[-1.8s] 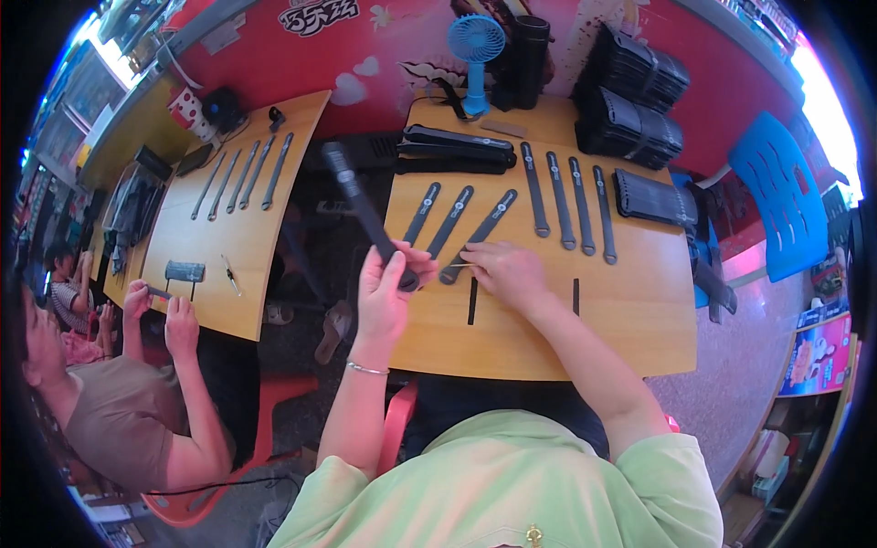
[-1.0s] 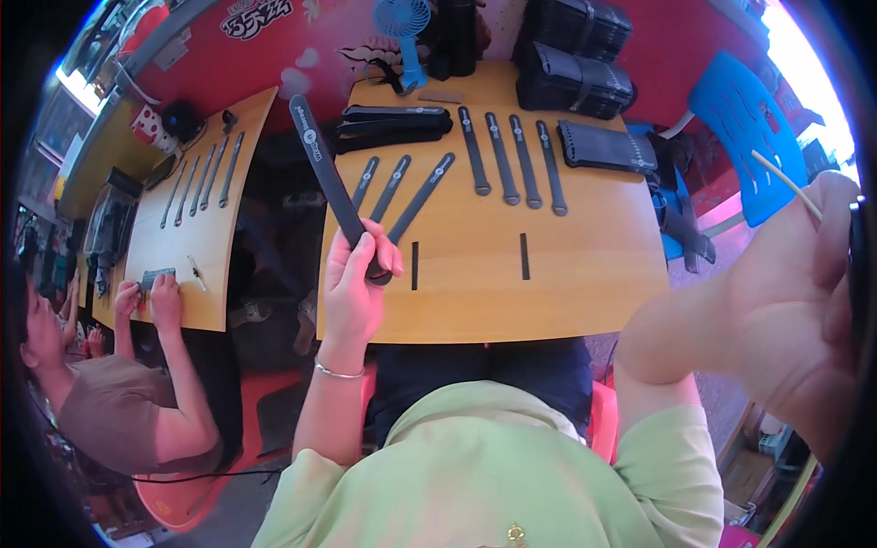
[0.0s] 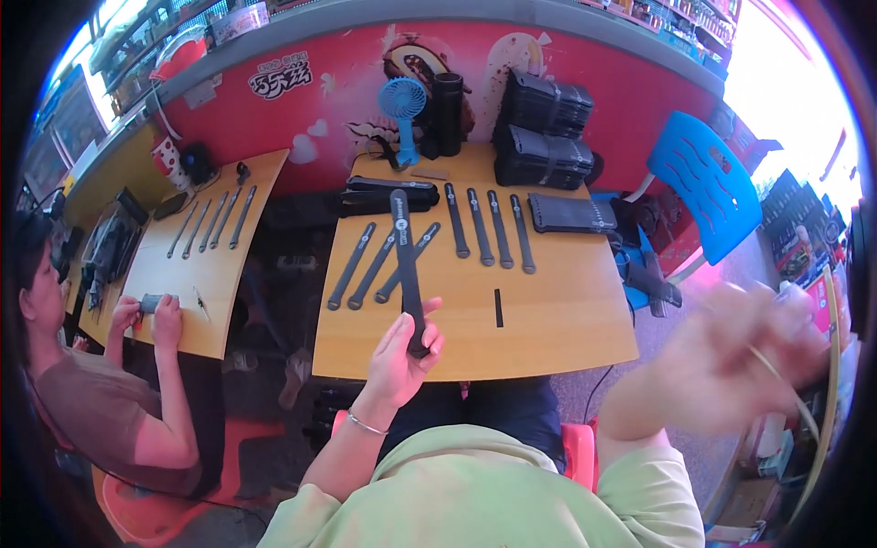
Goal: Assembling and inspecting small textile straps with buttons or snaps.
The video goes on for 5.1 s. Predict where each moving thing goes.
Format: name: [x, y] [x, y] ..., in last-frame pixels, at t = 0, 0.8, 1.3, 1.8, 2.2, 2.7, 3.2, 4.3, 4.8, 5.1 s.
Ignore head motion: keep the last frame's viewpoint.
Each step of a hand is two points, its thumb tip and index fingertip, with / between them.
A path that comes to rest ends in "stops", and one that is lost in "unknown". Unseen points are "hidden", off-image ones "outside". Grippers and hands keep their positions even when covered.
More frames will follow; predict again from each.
dark gray strap with white logo: [408, 271] [383, 289] [375, 298] [381, 295] [374, 315] [382, 330] [388, 331] [389, 360] [362, 357] [366, 371]
thin wooden stick: [784, 384] [459, 331] [458, 330] [465, 318] [461, 323] [455, 314] [456, 320] [468, 317] [459, 357] [456, 356]
left hand: [410, 314]/[436, 299] [421, 310]/[426, 289] [432, 313]/[427, 292] [444, 307]/[435, 289] [443, 308]/[433, 290] [444, 308]/[437, 290] [449, 309]/[428, 280] [453, 322]/[459, 309] [447, 327]/[438, 304] [451, 331]/[443, 302]
right hand: [729, 332]/[758, 316] [472, 338]/[466, 314] [480, 335]/[474, 327] [484, 327]/[480, 316] [473, 327]/[470, 325] [469, 321]/[469, 314] [461, 327]/[463, 319] [480, 315]/[478, 294] [472, 325]/[469, 314] [472, 324]/[472, 318]

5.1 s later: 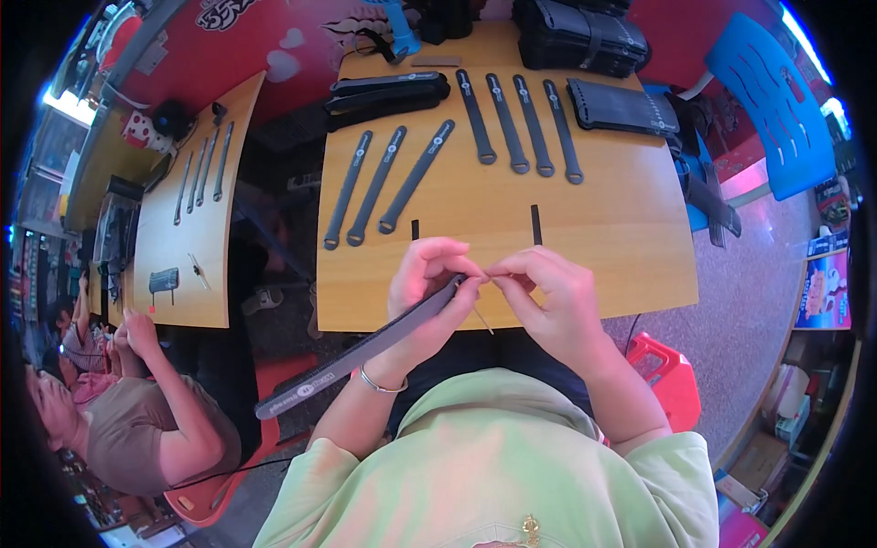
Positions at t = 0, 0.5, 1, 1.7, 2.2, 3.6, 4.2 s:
dark gray strap with white logo: [364, 349] [386, 371] [350, 313] [389, 312] [380, 311] [497, 310] [469, 216]
thin wooden stick: [482, 318] [476, 321] [481, 343] [483, 267] [458, 269] hidden [459, 297]
left hand: [476, 280]/[462, 244] [478, 282]/[470, 241] [475, 280]/[466, 234] [459, 252]/[460, 244] [461, 264]/[473, 281] [480, 324]/[465, 332] [469, 280]/[488, 261]
right hand: [504, 275]/[504, 267] [504, 281]/[510, 274] [512, 275]/[518, 267] [492, 289]/[490, 245] [500, 272]/[480, 251] [534, 249]/[529, 236] [500, 306]/[492, 284]

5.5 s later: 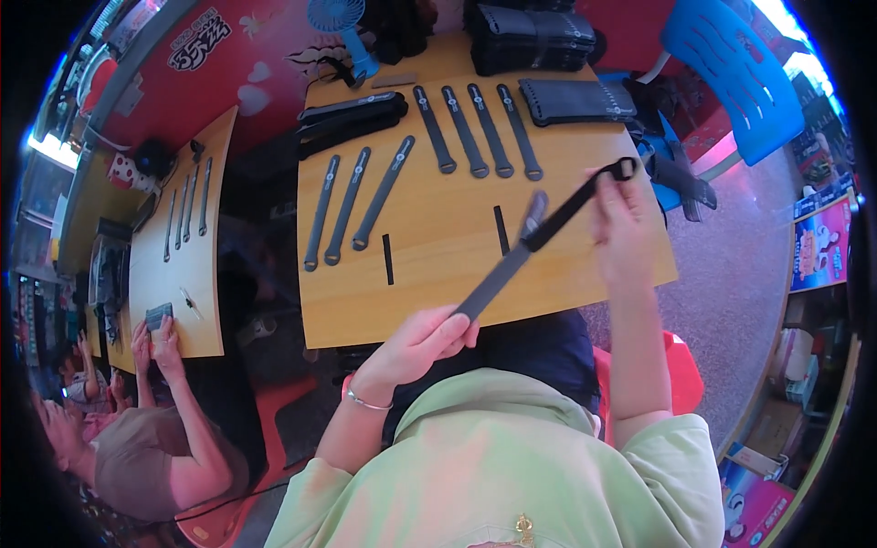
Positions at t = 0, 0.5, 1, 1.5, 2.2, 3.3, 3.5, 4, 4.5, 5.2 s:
dark gray strap with white logo: [499, 278] [496, 282] [398, 234] [376, 284] [378, 287] [376, 298] [376, 301] [380, 294] [373, 313] [372, 297]
dark gray strap with white logo: [575, 203] [704, 193] [599, 196] stops
thin wooden stick: hidden hidden [600, 233] [502, 289] [481, 294] [469, 287] [466, 287] [452, 272] [444, 268] [433, 281]
left hand: [464, 310]/[470, 337] [449, 329]/[454, 351] [404, 267]/[442, 265] [449, 285]/[441, 265] [452, 282]/[443, 260] [451, 280]/[435, 268] [447, 278]/[431, 270] [444, 274]/[434, 264] [442, 267]/[438, 272] [438, 282]/[441, 284]
right hand: [607, 174]/[594, 169] [742, 180]/[734, 171] [611, 226]/[601, 210] [525, 294]/[522, 285] [505, 302]/[502, 289] [477, 302]/[475, 297] [484, 285]/[481, 282] [473, 279]/[475, 267] [459, 280]/[464, 277] [470, 285]/[444, 268]

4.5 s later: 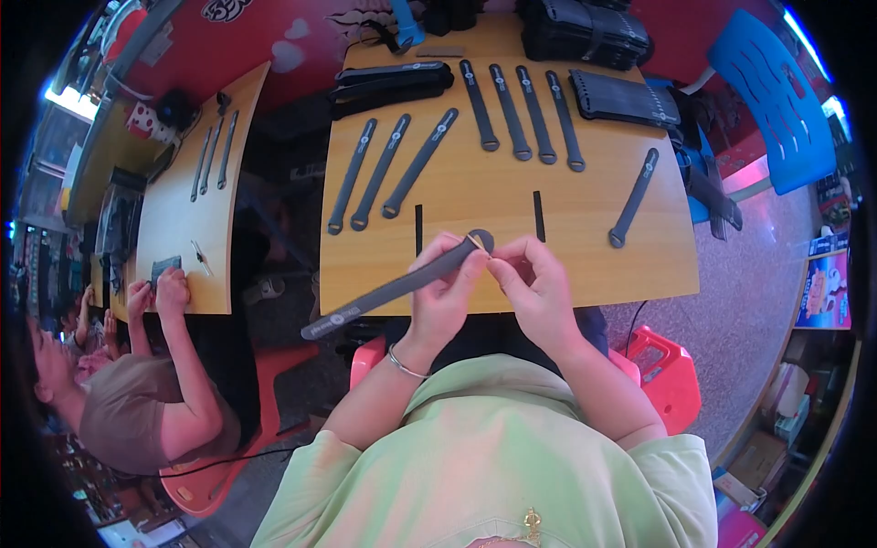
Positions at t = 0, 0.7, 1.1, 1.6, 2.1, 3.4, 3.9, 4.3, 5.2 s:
dark gray strap with white logo: [400, 286] [400, 269] [406, 212] [401, 205] [467, 257] [465, 255] [458, 246] [452, 221] [461, 228]
thin wooden stick: [480, 247] [468, 259] [474, 254] [477, 244] [507, 186] [481, 288] [506, 308] [527, 305] [643, 237]
left hand: [479, 245]/[474, 250] [472, 261]/[473, 263] [490, 260]/[479, 257] [485, 253]/[472, 260] [484, 296]/[470, 303] [491, 283]/[487, 228] [508, 310]/[507, 239] [489, 286]/[503, 275] [481, 281]/[513, 246]
right hand: [494, 261]/[499, 259] [504, 268]/[482, 247] [502, 266]/[495, 252] [505, 253]/[501, 242] [525, 208]/[526, 198] [518, 289]/[515, 280] [538, 309]/[533, 304] [543, 312]/[534, 300] [653, 245]/[655, 226]

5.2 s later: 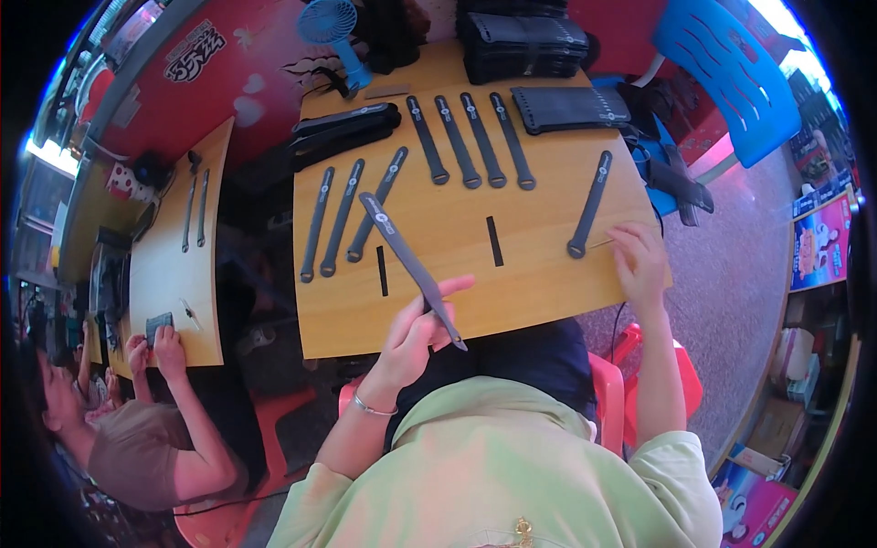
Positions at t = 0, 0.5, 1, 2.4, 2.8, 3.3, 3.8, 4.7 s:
dark gray strap with white logo: [414, 267] [439, 259] [432, 287] [428, 311] [455, 310] [431, 338] [401, 306] [435, 258]
dark gray strap with white logo: hidden hidden [470, 278] [452, 250] [523, 204] [613, 159] [563, 190] [555, 180]
left hand: [438, 314]/[467, 277] [462, 297]/[479, 318] [457, 305]/[475, 315] [431, 313]/[447, 319] [439, 332]/[448, 342] [423, 353]/[432, 365] [395, 320]/[412, 329] [396, 267]/[399, 266]
right hand: [614, 250]/[612, 230] [467, 330]/[446, 281] [481, 267]/[455, 273] [444, 256]/[429, 257] [547, 163]/[533, 161] [627, 149]/[619, 141] [578, 198]/[566, 180] [505, 235]/[494, 232]

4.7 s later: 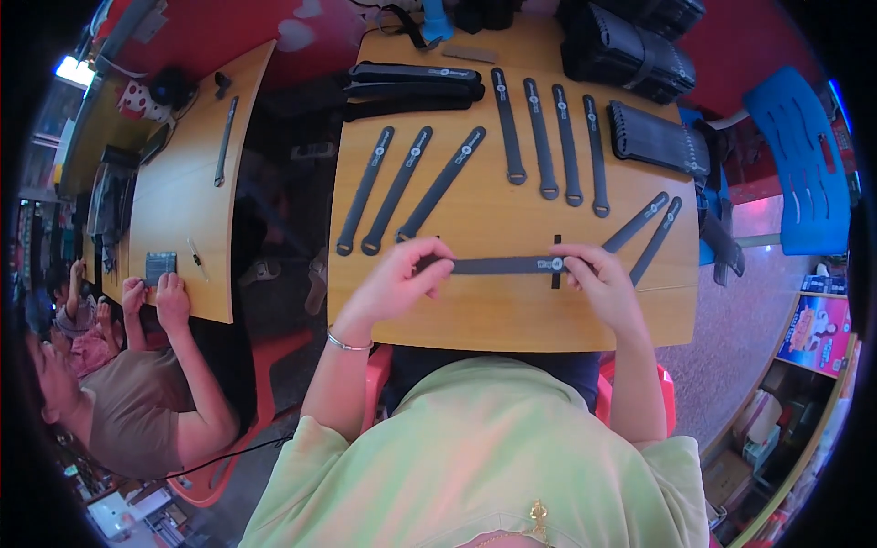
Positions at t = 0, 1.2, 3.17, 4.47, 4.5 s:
dark gray strap with white logo: [496, 264] [494, 238] stops
left hand: [455, 265]/[455, 263] [435, 227]/[434, 220] [435, 227]/[432, 221] [439, 237]/[436, 231] [440, 237]/[437, 231]
right hand: [571, 259]/[560, 252] [566, 237]/[570, 234] [568, 236]/[577, 226] [604, 236]/[605, 223] [617, 238]/[618, 222]

